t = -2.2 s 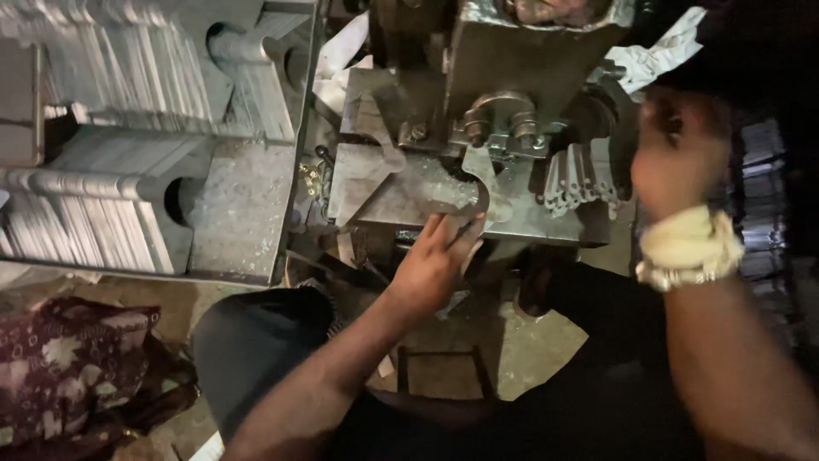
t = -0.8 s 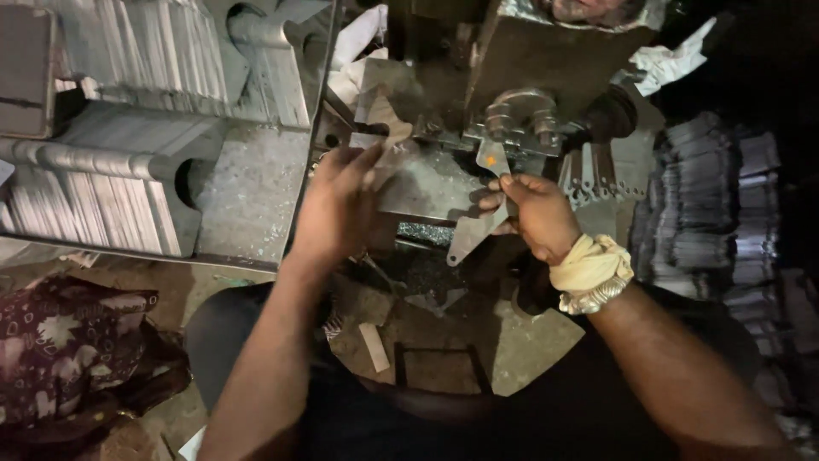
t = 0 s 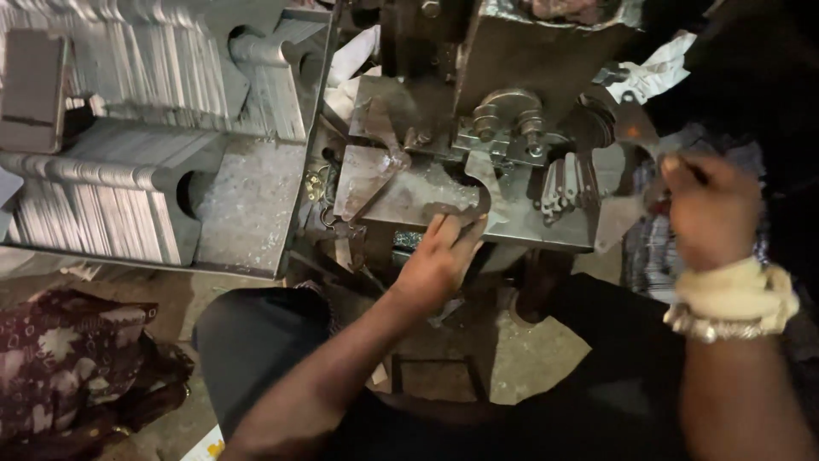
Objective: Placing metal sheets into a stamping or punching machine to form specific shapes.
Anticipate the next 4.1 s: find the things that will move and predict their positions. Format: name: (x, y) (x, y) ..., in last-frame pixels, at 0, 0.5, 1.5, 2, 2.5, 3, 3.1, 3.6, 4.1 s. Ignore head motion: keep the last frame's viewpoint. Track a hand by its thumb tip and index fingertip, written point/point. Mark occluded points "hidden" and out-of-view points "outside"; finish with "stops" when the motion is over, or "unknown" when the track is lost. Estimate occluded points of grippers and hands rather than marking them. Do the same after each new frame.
flat notched metal plate: (644, 179) (604, 177) hidden hidden hidden hidden hidden hidden hidden
flat notched metal plate: (490, 195) (491, 198) (496, 215) (488, 208) (489, 205) (497, 205) (501, 211) (650, 141) hidden
left hand: (479, 250)/(483, 219) (475, 252)/(482, 217) (392, 190)/(385, 167) (389, 183)/(385, 168) (391, 187)/(382, 162) (429, 218)/(433, 195) (451, 229)/(457, 211) (487, 269)/(485, 260) (525, 243)/(532, 233)
right hand: (667, 162)/(667, 158) (640, 132)/(642, 113) (505, 195)/(492, 205) (495, 187)/(484, 197) (494, 187)/(483, 196) (506, 187)/(499, 195) (518, 200)/(508, 203) (683, 109)/(678, 109) (586, 120)/(584, 116)

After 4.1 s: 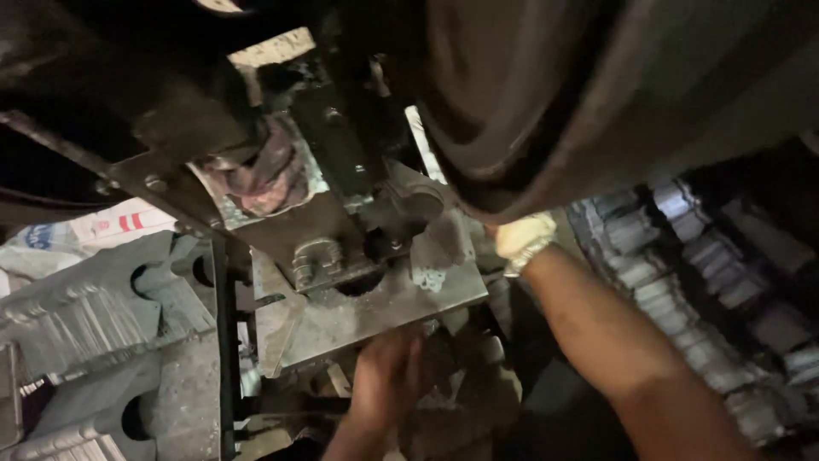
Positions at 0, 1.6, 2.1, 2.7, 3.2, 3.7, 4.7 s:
stack of punched metal plates: (435, 243) (440, 253) (469, 240) (397, 288) (381, 268) (392, 254) (386, 262)
right hand: (460, 187)/(461, 182) (431, 164)/(410, 200) (450, 171)/(435, 168) (384, 245)/(393, 234) (404, 232)/(404, 230) (406, 231)/(402, 202) (396, 243)/(393, 210)

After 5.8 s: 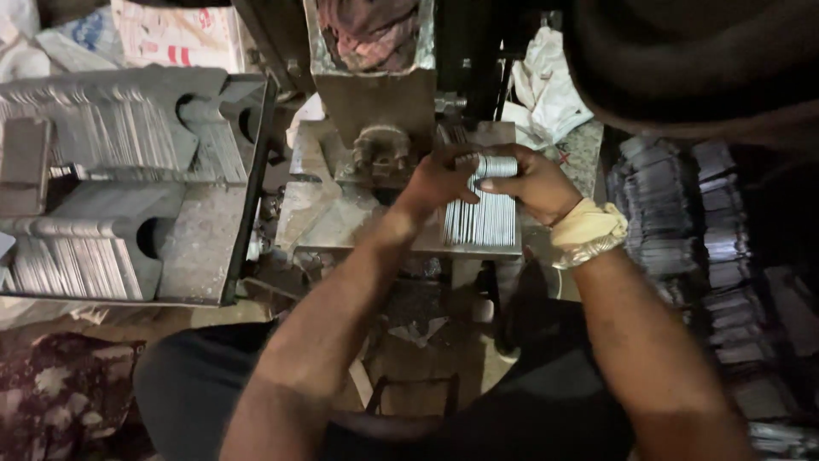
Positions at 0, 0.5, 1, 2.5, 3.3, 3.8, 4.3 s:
left hand: (477, 164)/(475, 151) (458, 178)/(461, 147) (462, 165)/(464, 150) (456, 170)/(454, 153) (472, 189)/(468, 166) (465, 177)/(466, 161) (474, 181)/(469, 156)

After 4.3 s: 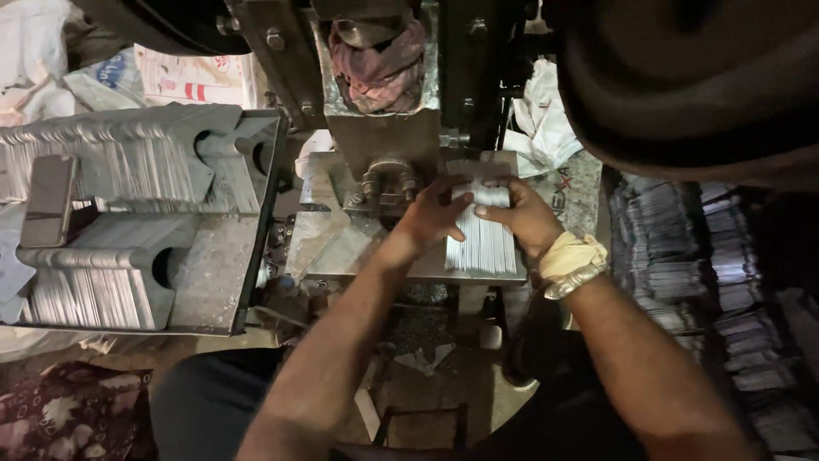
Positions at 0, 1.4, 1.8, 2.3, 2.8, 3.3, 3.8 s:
stack of punched metal plates: (481, 222) (482, 209) (481, 208) (504, 248) (506, 240) (508, 232) (541, 253)
left hand: (472, 202)/(468, 179) (472, 192)/(476, 175) (451, 213)/(462, 179) (489, 200)/(494, 194) (445, 310)/(437, 296) (463, 396)/(448, 382) (449, 413)/(452, 375)
right hand: (478, 210)/(482, 185) (469, 204)/(476, 176) (465, 194)/(503, 208) (418, 199)/(471, 184) (192, 263)/(226, 220) (431, 204)/(462, 181) (509, 222)/(523, 220)

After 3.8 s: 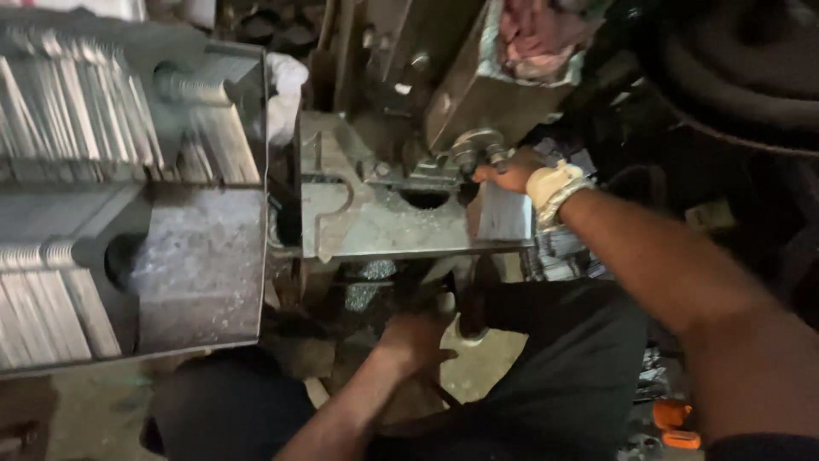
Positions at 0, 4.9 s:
stack of punched metal plates: (502, 205) outside
right hand: (476, 176)/(479, 176) outside

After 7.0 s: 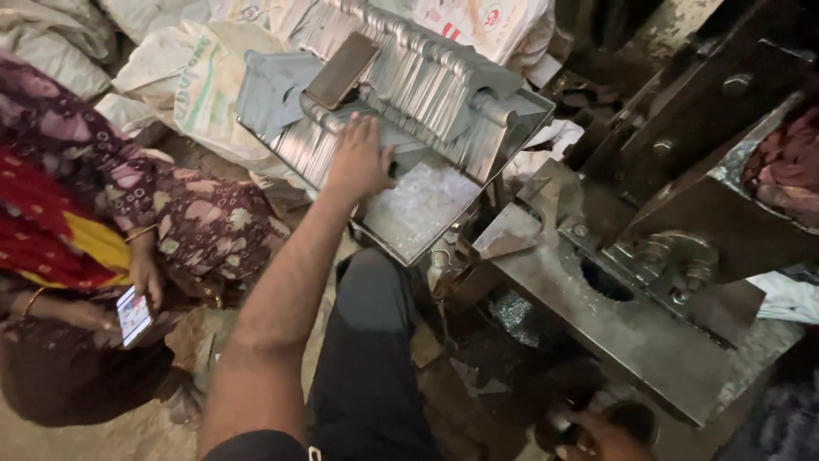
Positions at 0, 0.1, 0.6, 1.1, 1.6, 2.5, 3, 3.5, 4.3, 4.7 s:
bunch of unpunched metal blanks: (377, 160) (377, 160) (373, 161) (378, 172) (376, 167) (402, 184) (409, 196) (561, 198) stops
left hand: (393, 158)/(372, 121) (384, 157)/(366, 125) (385, 164)/(373, 134) (390, 183)/(360, 140) (387, 173)/(359, 135) (416, 187)/(389, 153) (421, 205)/(401, 180) (568, 224)/(555, 189) (559, 231)/(576, 209) (551, 243)/(578, 157)
right hand: (564, 446)/(567, 417) (566, 444)/(569, 418) (558, 440)/(560, 406) (562, 436)/(566, 406) (565, 432)/(572, 404) (586, 431)/(589, 401) (582, 441)/(584, 408) (589, 448)/(596, 409) outside/(618, 421) outside/(619, 416)

